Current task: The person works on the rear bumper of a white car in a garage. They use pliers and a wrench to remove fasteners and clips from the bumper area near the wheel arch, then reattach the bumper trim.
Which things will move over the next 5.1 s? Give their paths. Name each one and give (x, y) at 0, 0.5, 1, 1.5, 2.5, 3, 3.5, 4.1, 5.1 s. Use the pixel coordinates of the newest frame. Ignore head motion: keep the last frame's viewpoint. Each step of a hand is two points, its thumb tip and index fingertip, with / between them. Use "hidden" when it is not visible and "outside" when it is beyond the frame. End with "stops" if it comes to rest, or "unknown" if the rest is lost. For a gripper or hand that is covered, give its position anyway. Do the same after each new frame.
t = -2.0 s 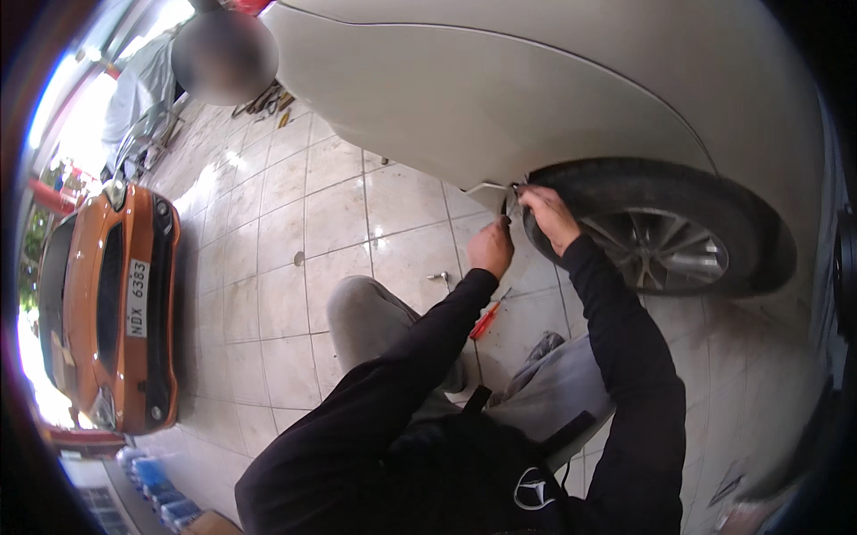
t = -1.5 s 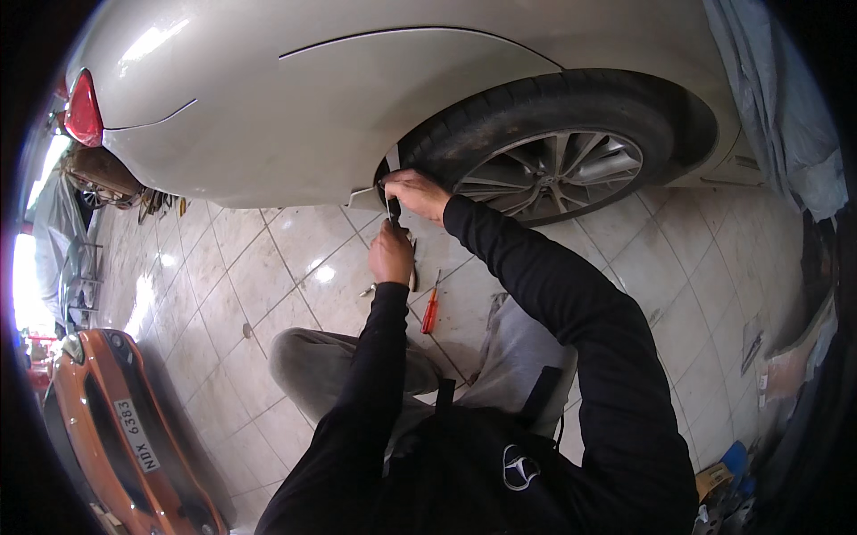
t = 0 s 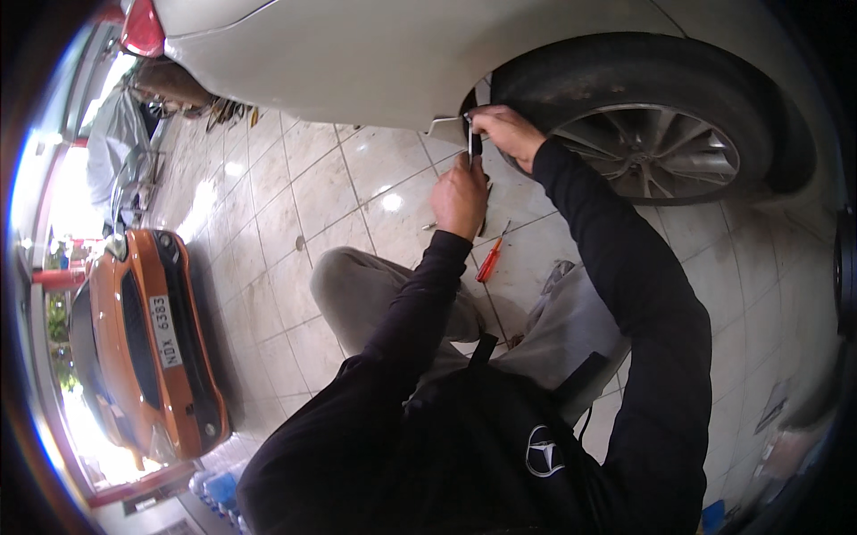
silver offset ring wrench: (470, 144) (473, 146) (475, 145) (470, 146) (486, 128) (493, 133) (486, 139) (466, 127) (436, 203)
left hand: (479, 160)/(472, 165) (479, 164)/(474, 164) (479, 163)/(476, 165) (474, 166)/(469, 163) (494, 146)/(490, 143) (496, 166)/(488, 162) (490, 165)/(487, 159) (471, 137)/(470, 138) (442, 224)/(444, 223)
right hand: (473, 123)/(470, 131) (478, 132)/(469, 125) (480, 128)/(467, 122) (477, 128)/(467, 130) (495, 114)/(487, 106) (512, 103)/(502, 101) (504, 115)/(495, 108) (464, 119)/(454, 113) (474, 100)/(466, 116)

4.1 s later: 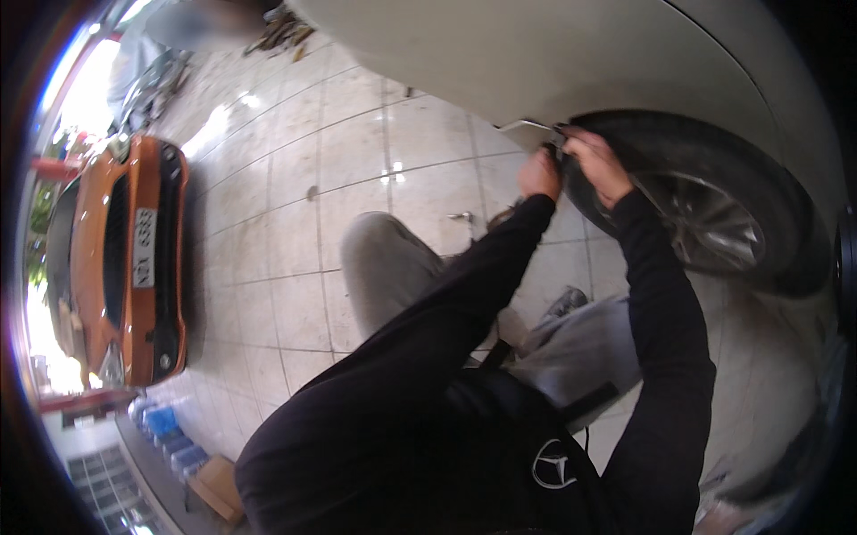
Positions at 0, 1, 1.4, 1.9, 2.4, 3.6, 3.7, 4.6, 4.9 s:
silver offset ring wrench: (554, 147) (500, 206) (504, 201) (491, 195) (550, 178) (543, 162) hidden hidden hidden
left hand: (549, 156)/(547, 156) (499, 228)/(499, 227) (498, 227)/(497, 227) (492, 221)/(491, 225) (543, 199)/(535, 200) (551, 190)/(537, 180) (551, 188)/(539, 187) (512, 159)/(505, 153) (509, 175)/(502, 170)
right hand: (568, 144)/(556, 132) (572, 126)/(558, 136) (573, 123)/(565, 141) (571, 126)/(561, 135) (568, 146)/(569, 146) (566, 141)/(565, 136) (562, 138)/(562, 133) (558, 138)/(557, 135) (562, 141)/(565, 138)

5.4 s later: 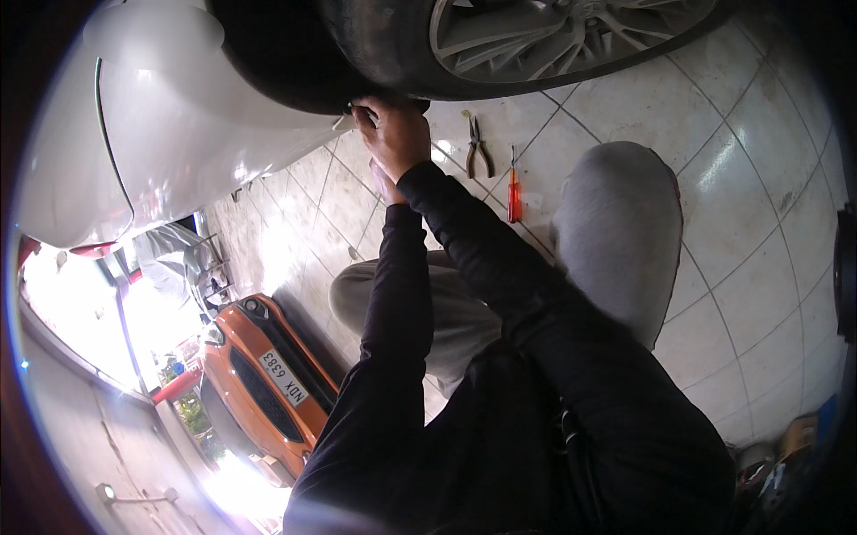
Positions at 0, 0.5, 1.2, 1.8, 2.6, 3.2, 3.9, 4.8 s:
silver offset ring wrench: hidden hidden (367, 114) (405, 222) (417, 214) (419, 211) (419, 209) (424, 203)
left hand: (406, 147)/(400, 148) (427, 146)/(415, 143) (422, 96)/(421, 99) (442, 223)/(443, 217) (459, 213)/(461, 212) stops
right hand: (357, 113)/(357, 103) (365, 104)/(373, 98) (369, 93)/(378, 80) (374, 83)/(376, 67) (365, 80)/(380, 71) (382, 57)/(396, 71) (377, 70)/(394, 65) (404, 58)/(420, 68)

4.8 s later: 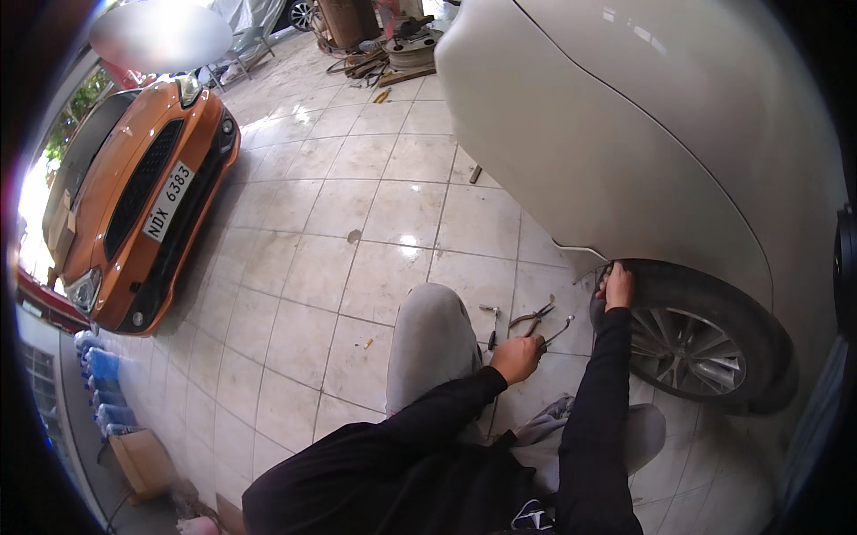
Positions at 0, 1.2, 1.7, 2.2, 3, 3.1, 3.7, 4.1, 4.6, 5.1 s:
silver offset ring wrench: (556, 334) (537, 327) (545, 335) (538, 320) (428, 269) (446, 286) (471, 298) stops
left hand: (539, 351)/(535, 350) (532, 346)/(531, 344) (535, 351)/(531, 346) (526, 339)/(524, 338) (429, 295)/(428, 291) (445, 319)/(441, 315) (554, 244)/(566, 245) (558, 237)/(569, 235) (554, 236)/(568, 234) (570, 240)/(579, 241)
right hand: (613, 262)/(605, 272) (611, 261)/(606, 268) (606, 271)/(606, 270) (595, 276)/(597, 271) (610, 268)/(604, 267) (617, 273)/(610, 271) (666, 386)/(671, 384) (675, 422)/(673, 424) stops

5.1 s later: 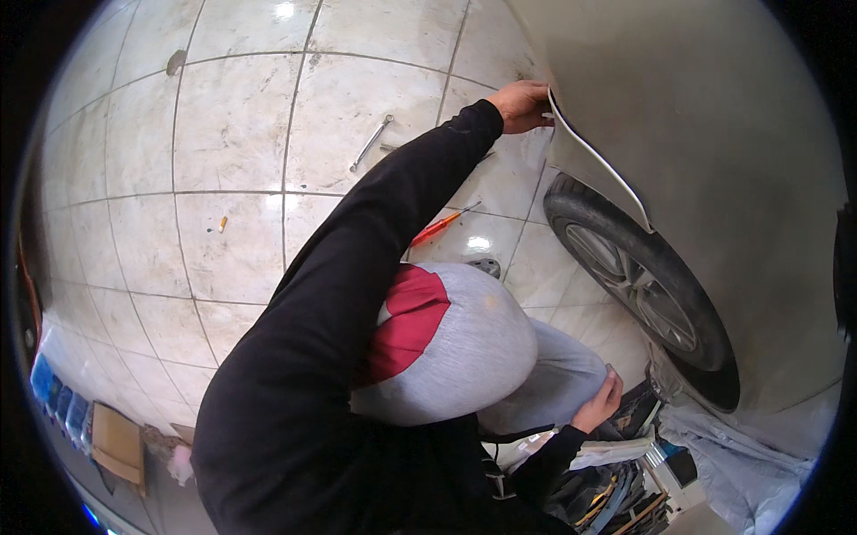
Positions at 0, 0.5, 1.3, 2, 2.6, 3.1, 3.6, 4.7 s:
silver offset ring wrench: (371, 142) (371, 142) (359, 133) (338, 161) stops
black-handled socket ratchet: (390, 147) (390, 147) (390, 147) (397, 172) (445, 133) (434, 138) (504, 129) (528, 134)
left hand: (561, 87)/(573, 92) (560, 85)/(577, 91) (357, 144)/(348, 141) (345, 88)/(346, 68) (427, 141)/(421, 129) (468, 118)/(467, 111) (529, 99)/(538, 98) (560, 88)/(568, 87)
right hand: (615, 375)/(609, 368) (616, 374)/(610, 367) (594, 309)/(596, 294) (396, 151)/(397, 142) (436, 131)/(436, 120) (470, 136)/(465, 121) (509, 134)/(495, 129) (543, 125)/(526, 122)

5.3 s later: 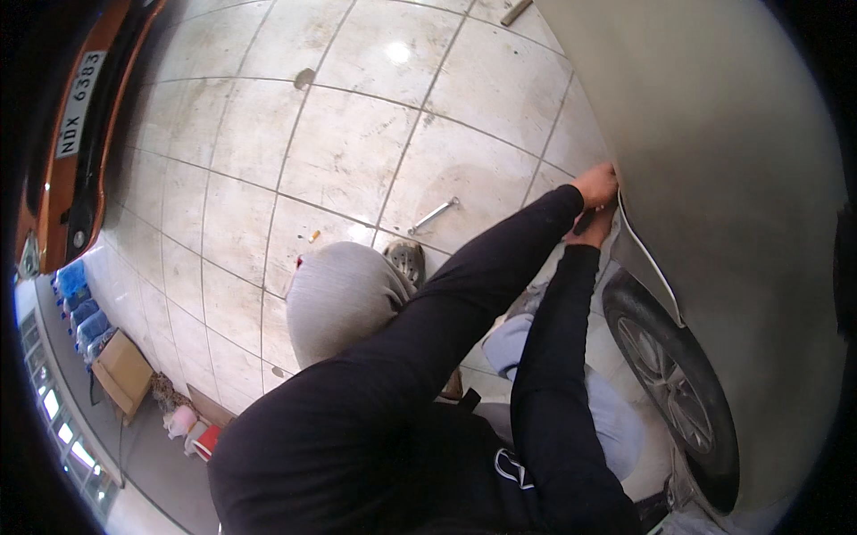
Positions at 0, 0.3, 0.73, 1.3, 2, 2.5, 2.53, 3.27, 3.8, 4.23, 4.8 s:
black-handled socket ratchet: (588, 217) (593, 216) (586, 203) (575, 183) (581, 185) (581, 136) (578, 130) (586, 176) (586, 149) (592, 170) (598, 197)
left hand: (618, 189)/(626, 179) (614, 192)/(618, 188) (626, 185)/(631, 177) (585, 196)/(586, 183) (589, 181)/(590, 186) (599, 126)/(589, 126) (600, 131)/(591, 133) (588, 163)/(588, 179) (599, 140)/(598, 155) (609, 132)/(601, 128) (595, 177)/(597, 182)

